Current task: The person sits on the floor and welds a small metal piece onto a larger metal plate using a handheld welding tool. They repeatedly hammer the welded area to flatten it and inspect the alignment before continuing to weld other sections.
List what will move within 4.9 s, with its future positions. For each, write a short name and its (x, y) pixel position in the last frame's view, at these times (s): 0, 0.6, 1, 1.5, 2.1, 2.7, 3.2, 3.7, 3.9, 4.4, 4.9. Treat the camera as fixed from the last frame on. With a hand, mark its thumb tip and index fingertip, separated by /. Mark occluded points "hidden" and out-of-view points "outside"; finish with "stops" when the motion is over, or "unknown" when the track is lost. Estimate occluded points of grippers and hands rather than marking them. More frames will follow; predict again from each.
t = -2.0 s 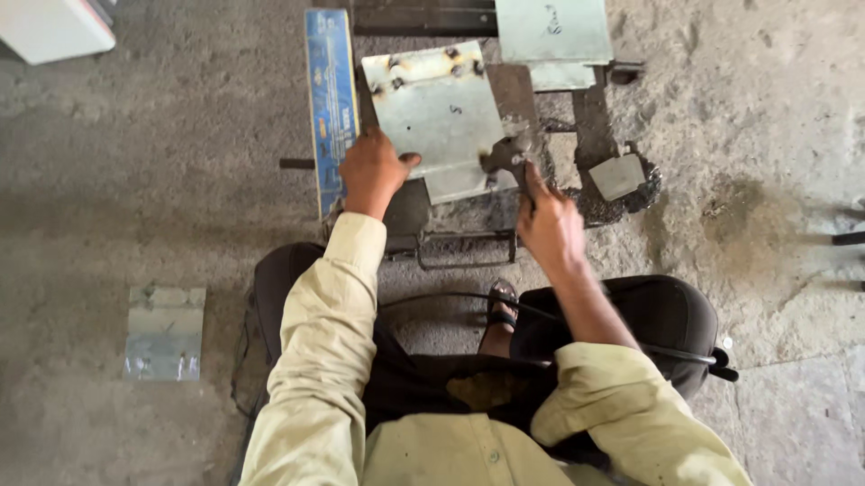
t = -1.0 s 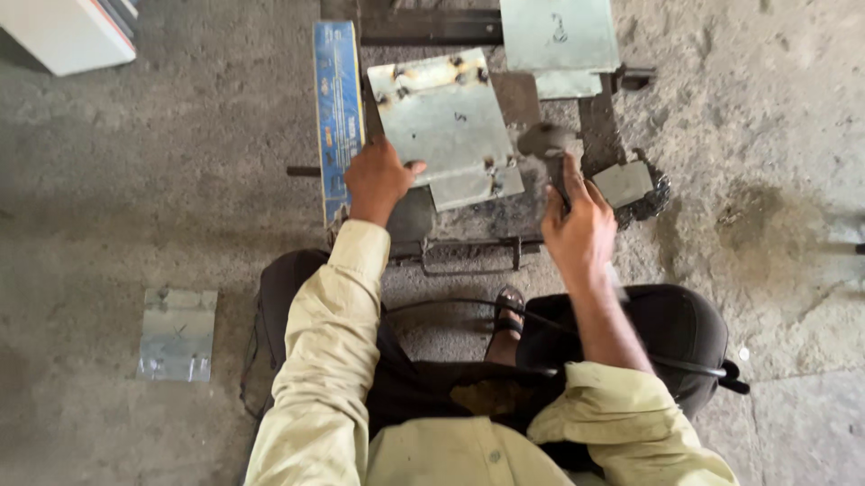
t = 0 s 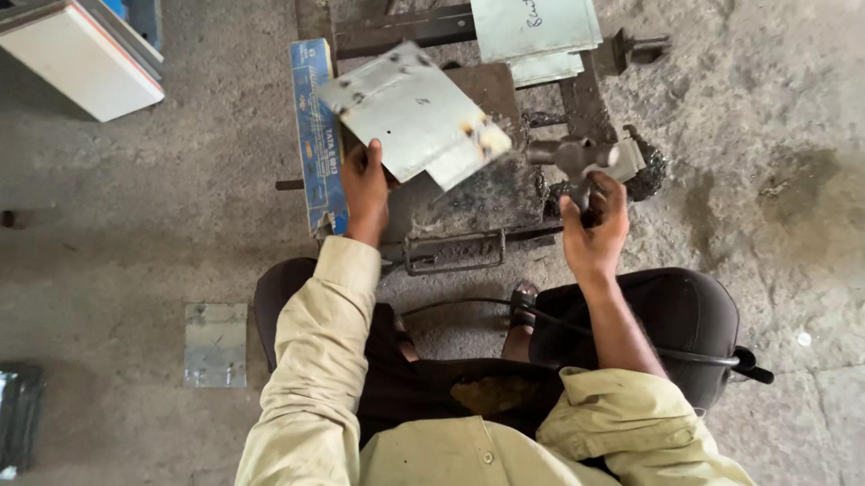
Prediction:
large metal plate with weld spots marked B: (409, 115) (433, 151) (432, 157) (421, 162) (426, 167) (422, 165) (428, 169) (436, 167) (438, 172) (441, 183) (422, 175)
ball-peen hammer: (578, 193) (594, 190) (585, 199) (568, 206) (525, 102) (508, 114) (524, 133) stops
small square metal piece: hidden hidden hidden hidden hidden hidden hidden (584, 198) (550, 220) (515, 224) (508, 203)
left hand: (378, 142)/(385, 152) (443, 203)/(440, 203) (457, 228)/(458, 210) (455, 228)/(452, 212) (469, 247)/(454, 223) (457, 237)/(449, 220) (450, 241)/(448, 223) (442, 216)/(441, 196) (455, 197)/(453, 170) (476, 172)/(452, 123) (455, 185)/(449, 161)
right hand: (569, 200)/(594, 176) (582, 187)/(604, 172) (574, 193)/(594, 178) (561, 203)/(584, 187) (516, 102)/(522, 81) (518, 119)/(517, 102) (595, 198)/(587, 167) (598, 196)/(604, 187) (540, 216)/(543, 208) (523, 228)/(523, 214) (513, 202)/(518, 187)

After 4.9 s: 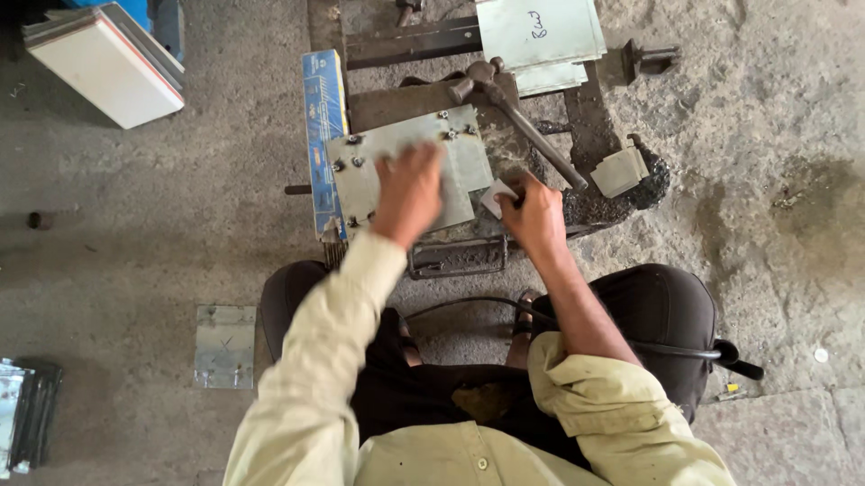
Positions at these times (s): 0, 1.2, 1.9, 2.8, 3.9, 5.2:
small square metal piece: (497, 197) (480, 203) (472, 203) (477, 205) (479, 207) (476, 198)
left hand: (442, 179)/(436, 154) (453, 237)/(462, 220) (447, 238)/(453, 225) (450, 233)/(452, 226) (448, 229)/(454, 225) (485, 248)/(469, 205)
right hand: (503, 195)/(508, 180) (478, 214)/(493, 195) (497, 211)/(474, 189) (492, 213)/(498, 199) (494, 216)/(510, 198) (490, 206)/(505, 191)

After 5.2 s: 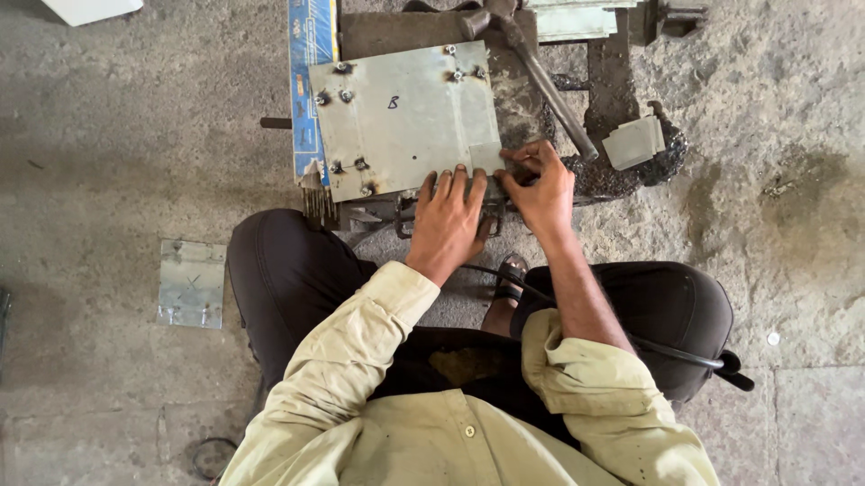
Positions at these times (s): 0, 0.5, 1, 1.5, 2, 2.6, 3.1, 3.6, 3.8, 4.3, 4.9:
black welding electrode holder with cable: (733, 371) (733, 371) (733, 371) (733, 371) (733, 371) (738, 359) (711, 218) (702, 220) (699, 219) (602, 220) (524, 223)
left hand: (488, 218)/(478, 168) (487, 221)/(472, 168) (476, 224)/(480, 159) (470, 227)/(490, 165) (475, 229)/(483, 165) (480, 236)/(490, 165) (474, 223)/(487, 162) (472, 218)/(485, 158) stops
right hand: (499, 171)/(519, 155) (502, 172)/(520, 156) (502, 174)/(518, 158) (507, 174)/(515, 155) (730, 320)/(715, 329) (741, 346)/(721, 332) (694, 211)/(735, 200) (650, 225)/(734, 201) (643, 226)/(726, 201) (562, 241)/(623, 209) (502, 256)/(541, 208)

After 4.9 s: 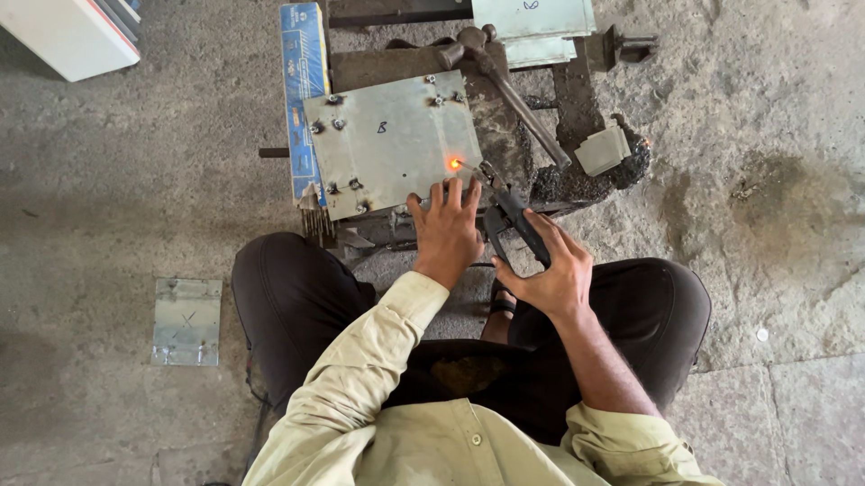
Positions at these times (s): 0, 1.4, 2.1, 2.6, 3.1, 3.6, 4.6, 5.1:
black welding electrode holder with cable: (516, 219) (512, 221) (558, 208) (546, 209) (543, 212) (550, 217) (575, 205) (549, 210)
left hand: (468, 229)/(473, 177) (465, 231)/(472, 190) (471, 234)/(477, 180) (469, 232)/(477, 177) (469, 234)/(477, 179) (487, 230)/(463, 188) (449, 235)/(443, 197) (437, 232)/(435, 199)
right hand: (500, 258)/(530, 208) (497, 259)/(524, 212) (529, 241)/(571, 198) (521, 249)/(558, 202) (519, 252)/(554, 205) (523, 255)/(560, 211) (540, 239)/(584, 199) (524, 251)/(561, 207)

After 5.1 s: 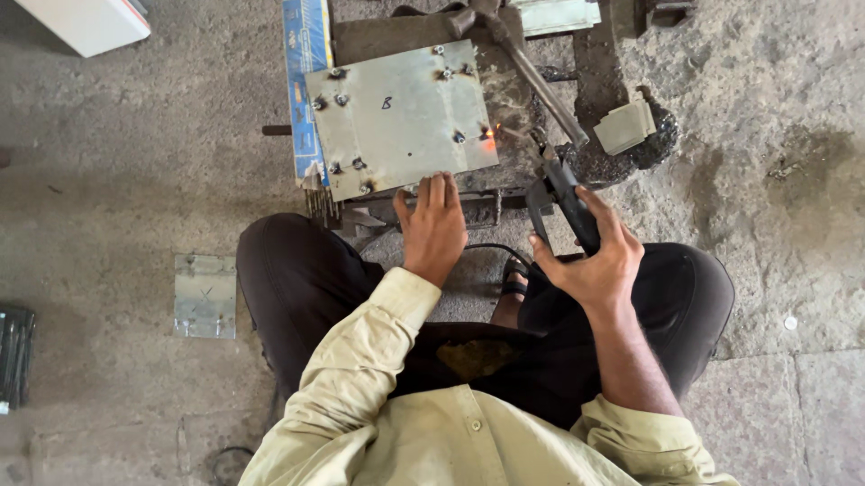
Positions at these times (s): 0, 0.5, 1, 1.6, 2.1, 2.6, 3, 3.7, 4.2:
large metal plate with weld spots marked B: (401, 117) (399, 115) (400, 117) (396, 126) (397, 127) (402, 128) (413, 132) stops
ball-peen hammer: (527, 69) (527, 69) (527, 69) (527, 69) (527, 69) (527, 69) (536, 80) (572, 121) (528, 131)
black welding electrode holder with cable: (565, 198) (521, 220) (512, 229) (812, 276) (717, 330) (754, 385) stops
left hand: (447, 208)/(445, 173) (440, 209)/(441, 171) (445, 200)/(448, 173) (437, 215)/(456, 177) (440, 215)/(457, 177) (447, 218)/(456, 179) (435, 209)/(437, 171) (417, 157)/(392, 109) (551, 138)/(534, 75)
right hand: (538, 235)/(582, 187) (517, 256)/(548, 201) (512, 256)/(543, 202) (861, 303)/(815, 258) (743, 326)/(696, 307) (667, 148)/(666, 131) (553, 119)/(564, 93) (529, 193)/(536, 178) (487, 160)/(479, 136)

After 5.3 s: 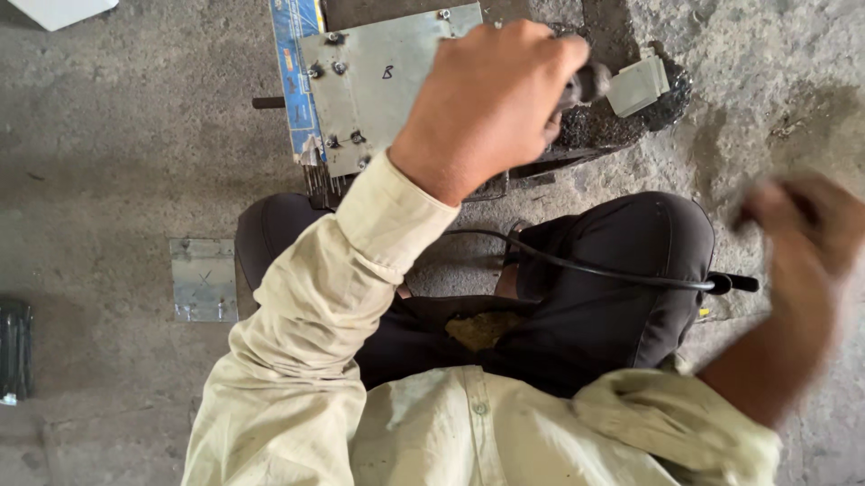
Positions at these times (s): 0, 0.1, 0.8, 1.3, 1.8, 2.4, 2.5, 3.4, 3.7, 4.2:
ball-peen hammer: (565, 92) (590, 109) (512, 118) (551, 136) (545, 135) (533, 141) (528, 139) (520, 148) (521, 147) (532, 157)
black welding electrode holder with cable: (730, 283) (730, 283) (730, 283) (712, 256) (774, 231) (549, 229) (538, 227) (526, 223) (525, 223) (556, 230)
left hand: (544, 93)/(557, 66) (565, 98)/(586, 77) (500, 140)/(497, 103) (530, 136)/(537, 106) (526, 138)/(537, 98) (516, 150)/(518, 112) (517, 143)/(524, 101) (519, 147)/(528, 107) (520, 152)/(529, 108) (526, 170)/(537, 115)
right hand: (754, 201)/(745, 205) (782, 285)/(761, 301) (780, 309)/(748, 324) (745, 259)/(679, 269) (810, 234)/(795, 204) (522, 258)/(565, 207) (514, 258)/(547, 206) (505, 250)/(533, 201) (504, 251)/(530, 204) (534, 249)/(578, 208)

